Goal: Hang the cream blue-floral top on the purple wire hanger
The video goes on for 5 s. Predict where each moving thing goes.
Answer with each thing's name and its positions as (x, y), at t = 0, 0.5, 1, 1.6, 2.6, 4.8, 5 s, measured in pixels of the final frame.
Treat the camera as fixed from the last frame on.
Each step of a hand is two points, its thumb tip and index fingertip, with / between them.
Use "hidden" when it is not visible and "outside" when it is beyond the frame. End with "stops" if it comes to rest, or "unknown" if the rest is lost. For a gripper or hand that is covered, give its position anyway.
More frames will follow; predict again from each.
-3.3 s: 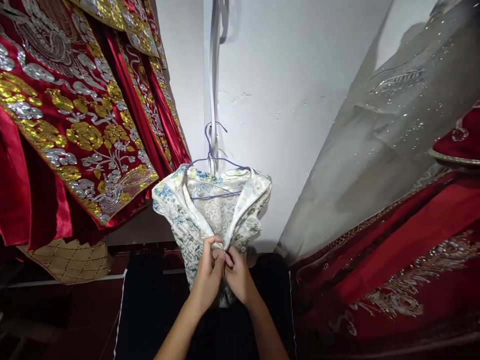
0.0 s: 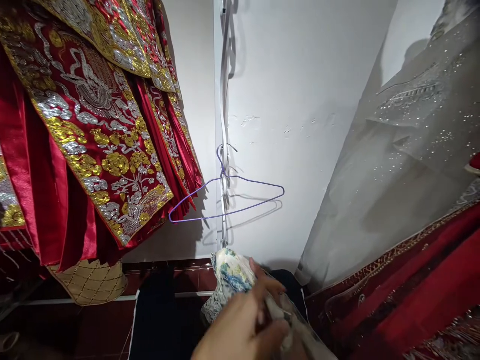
cream blue-floral top: (239, 282) (253, 321) (240, 326) (210, 278) (223, 264) (231, 256) (241, 247)
purple wire hanger: (227, 192) (227, 192) (227, 192) (227, 192) (227, 192) (227, 192) (221, 172)
left hand: (276, 316)/(272, 290) (250, 266)/(272, 286) (242, 281)/(247, 293) (189, 288)/(188, 292) (182, 238)/(185, 239) (180, 205)/(184, 203) (187, 195)/(189, 194)

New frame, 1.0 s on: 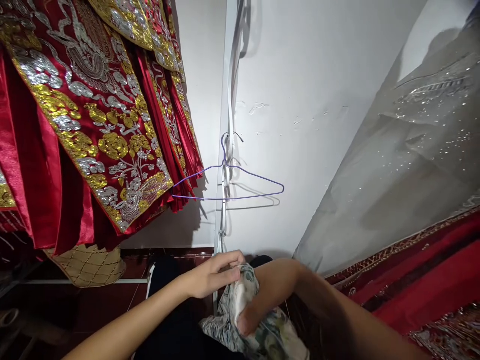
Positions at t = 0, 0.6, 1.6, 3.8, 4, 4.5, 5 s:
cream blue-floral top: (240, 312) (209, 265) (222, 253) (231, 245) (243, 236) (220, 271) (213, 247)
purple wire hanger: (227, 181) (227, 181) (227, 181) (227, 181) (227, 159) (195, 194) (253, 184)
left hand: (244, 270)/(246, 281) (188, 274)/(187, 277) (182, 225)/(185, 226) (181, 192)/(185, 191) (188, 182)/(190, 182) (207, 189)/(212, 196) unknown

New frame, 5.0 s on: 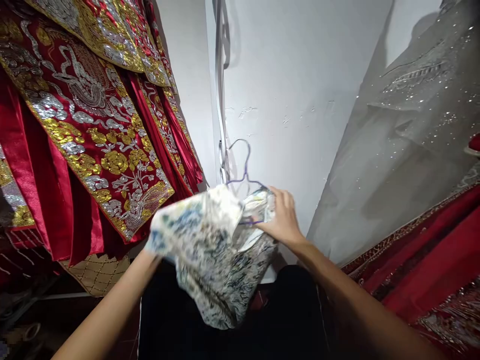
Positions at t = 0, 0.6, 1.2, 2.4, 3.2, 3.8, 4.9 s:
cream blue-floral top: (216, 250) (223, 235) (225, 239) (228, 236) (226, 233) (236, 234) (214, 242)
purple wire hanger: (246, 186) (228, 173) stops
right hand: (253, 217)/(265, 188) (245, 244)/(246, 236) (228, 253)/(228, 270) (225, 266)/(229, 285) (250, 167)/(251, 177) (237, 198)/(237, 202) (236, 252)/(239, 230)

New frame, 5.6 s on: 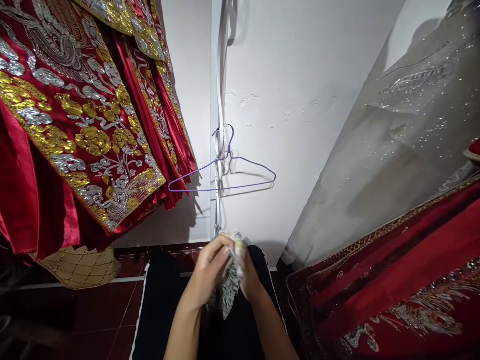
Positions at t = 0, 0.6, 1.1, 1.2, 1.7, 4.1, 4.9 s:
cream blue-floral top: (233, 272) (232, 301) (245, 288) (243, 278) (221, 254) (234, 243) (199, 267)
purple wire hanger: (225, 174) (225, 174) (225, 174) (225, 174) (225, 174) (229, 152) (179, 208)
left hand: (231, 248)/(235, 259) (231, 264)/(233, 240) (210, 307)/(204, 309) (205, 297)/(206, 295) (176, 247)/(167, 261) (196, 159)/(211, 163) (172, 194)/(165, 179)

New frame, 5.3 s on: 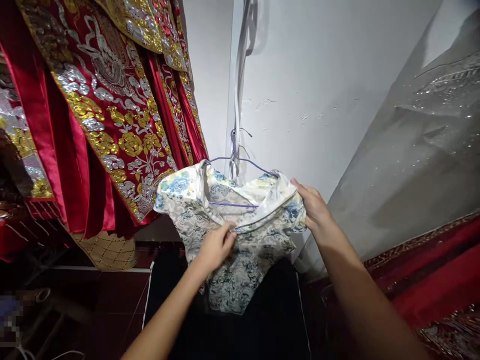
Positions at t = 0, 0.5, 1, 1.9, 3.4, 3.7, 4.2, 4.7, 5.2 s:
cream blue-floral top: (233, 232) (232, 223) (239, 234) (232, 227) (250, 233) (243, 228) (237, 233) (243, 235) (246, 228)
left hand: (234, 234)/(236, 230) (235, 252)/(237, 261) (230, 223)/(218, 214) (239, 189)/(226, 185) (214, 175)/(215, 168) (187, 181)/(190, 184) (179, 187)/(182, 179) (183, 189)/(183, 180) (186, 194)/(187, 186)
right hand: (289, 178)/(283, 187) (247, 264)/(246, 257) (237, 267)/(240, 275) (242, 191)/(239, 187) (342, 210)/(334, 216) (310, 180)/(312, 189) unknown

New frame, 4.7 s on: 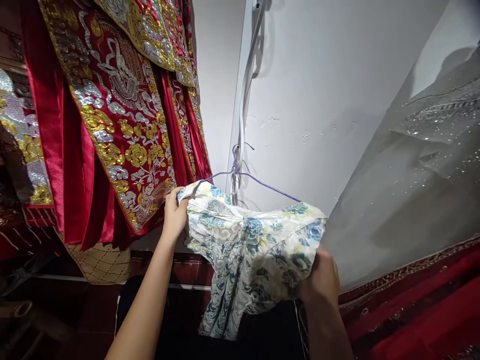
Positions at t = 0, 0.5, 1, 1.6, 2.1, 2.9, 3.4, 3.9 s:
cream blue-floral top: (246, 252) (249, 244) (245, 250) (217, 238) (192, 275) (247, 291) (219, 268) (238, 260)
left hand: (186, 199)/(186, 190) (188, 205)/(189, 197) (187, 200)/(186, 191) (166, 188)/(175, 184) unknown
right hand: (311, 242)/(300, 243) (336, 210)/(323, 206) (314, 210)/(315, 214) (257, 238)/(263, 241) (233, 255)/(231, 257) (257, 244)/(251, 255) (250, 217)/(244, 218) (265, 221)/(260, 222)

